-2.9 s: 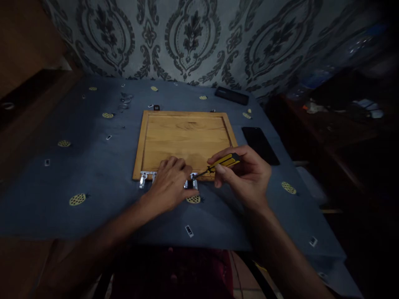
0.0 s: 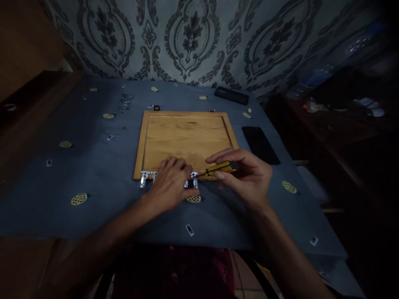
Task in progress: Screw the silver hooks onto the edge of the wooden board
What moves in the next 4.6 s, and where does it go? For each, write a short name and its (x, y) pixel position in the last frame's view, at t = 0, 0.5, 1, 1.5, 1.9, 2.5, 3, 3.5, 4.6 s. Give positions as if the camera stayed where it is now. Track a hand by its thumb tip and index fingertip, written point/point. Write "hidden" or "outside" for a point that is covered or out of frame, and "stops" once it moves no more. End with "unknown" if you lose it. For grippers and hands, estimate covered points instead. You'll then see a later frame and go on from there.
right hand: (210, 171)/(215, 164) (209, 174)/(216, 166) (211, 177)/(216, 165) (210, 175)/(211, 163) (211, 172)/(216, 164) (208, 173)/(207, 160) (207, 174)/(209, 167) (210, 174)/(207, 167) (218, 161)/(216, 159)

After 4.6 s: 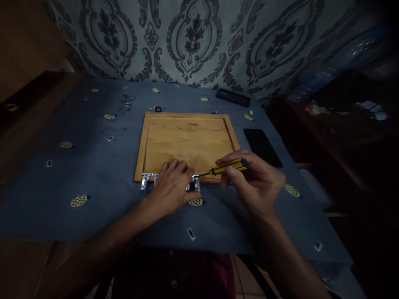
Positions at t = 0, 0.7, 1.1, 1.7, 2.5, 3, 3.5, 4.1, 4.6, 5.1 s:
yellow and black screwdriver: (223, 169) (218, 170) (218, 171) (217, 170) (217, 169) (232, 165) (222, 167) (216, 169) stops
right hand: (221, 164)/(219, 162) (216, 171)/(212, 166) (210, 172)/(215, 169) (212, 172)/(209, 165) (207, 170)/(216, 169) (233, 161)/(234, 163) (217, 163)/(222, 169) (211, 171)/(206, 162) (206, 171)/(211, 169) (203, 170)/(216, 174)

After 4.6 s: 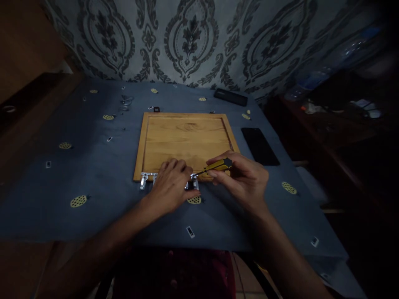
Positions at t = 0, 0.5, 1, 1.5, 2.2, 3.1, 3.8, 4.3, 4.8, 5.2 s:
yellow and black screwdriver: (214, 167) (214, 167) (239, 163) (227, 161) (227, 157) (209, 150) (209, 146) stops
silver hook: hidden hidden hidden hidden hidden hidden hidden (122, 98) (123, 102) (124, 107)
left hand: (198, 193)/(191, 175) (197, 193)/(191, 176) (197, 193)/(190, 177) (197, 193)/(191, 176) (198, 194)/(193, 175) (103, 153)/(106, 151) (121, 115)/(116, 109) (129, 107)/(126, 100) unknown
right hand: (203, 169)/(209, 168) (201, 168)/(213, 172) (231, 160)/(231, 161) (221, 157)/(224, 161) (219, 153)/(226, 162) (215, 145)/(220, 132) (221, 143)/(215, 144) (223, 143)/(215, 143) (221, 144)/(213, 144) (213, 148)/(206, 148)

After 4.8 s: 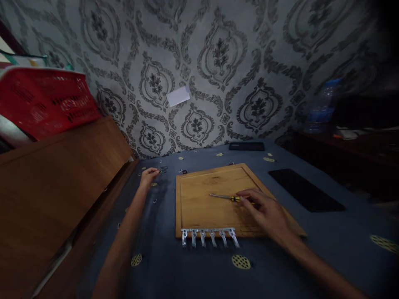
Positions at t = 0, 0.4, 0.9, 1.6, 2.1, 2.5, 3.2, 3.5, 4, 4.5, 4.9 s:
silver hook: (163, 174) (164, 178) (239, 214) (263, 244) (249, 238) (246, 237) stops
right hand: (240, 197)/(236, 197) (234, 201)/(230, 201) (243, 217)/(237, 211) (260, 247)/(265, 254) (245, 246)/(253, 252) (245, 244)/(252, 253) (245, 243)/(252, 253) (246, 244)/(252, 254) (260, 243)/(247, 235) (263, 255)/(242, 236) (263, 257)/(241, 235)

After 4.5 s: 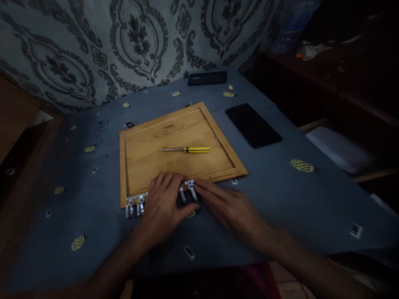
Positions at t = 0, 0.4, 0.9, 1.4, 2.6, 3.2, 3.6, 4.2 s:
left hand: (194, 201)/(188, 183) (194, 200)/(187, 185) (195, 200)/(190, 184) (191, 198)/(190, 182) (191, 196)/(191, 182) (191, 204)/(188, 178) (184, 201)/(180, 176) (193, 202)/(189, 181)
right hand: (207, 198)/(189, 188) (206, 200)/(188, 188) (209, 201)/(188, 188) (210, 200)/(191, 188) (212, 204)/(190, 191) (214, 204)/(189, 193) (214, 202)/(189, 192) (210, 203)/(189, 194)

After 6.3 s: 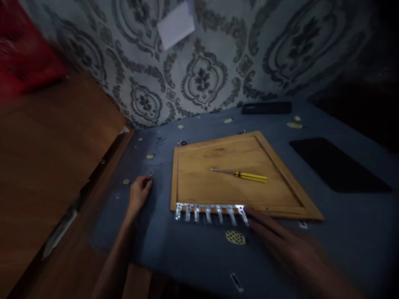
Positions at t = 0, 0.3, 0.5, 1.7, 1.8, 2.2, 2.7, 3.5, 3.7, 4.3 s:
left hand: (150, 180)/(152, 178) (149, 169)/(146, 166) (155, 164)/(153, 160) (169, 171)/(167, 165) (168, 172)/(167, 166) (161, 167)/(162, 168) (230, 203)/(232, 205) (244, 213)/(246, 215) stops
right hand: (273, 235)/(239, 218) (262, 231)/(239, 220) (262, 230)/(240, 219) (261, 227)/(235, 215) (261, 228)/(235, 216) (259, 230)/(238, 219) (260, 231)/(237, 218) (267, 235)/(241, 221) stops

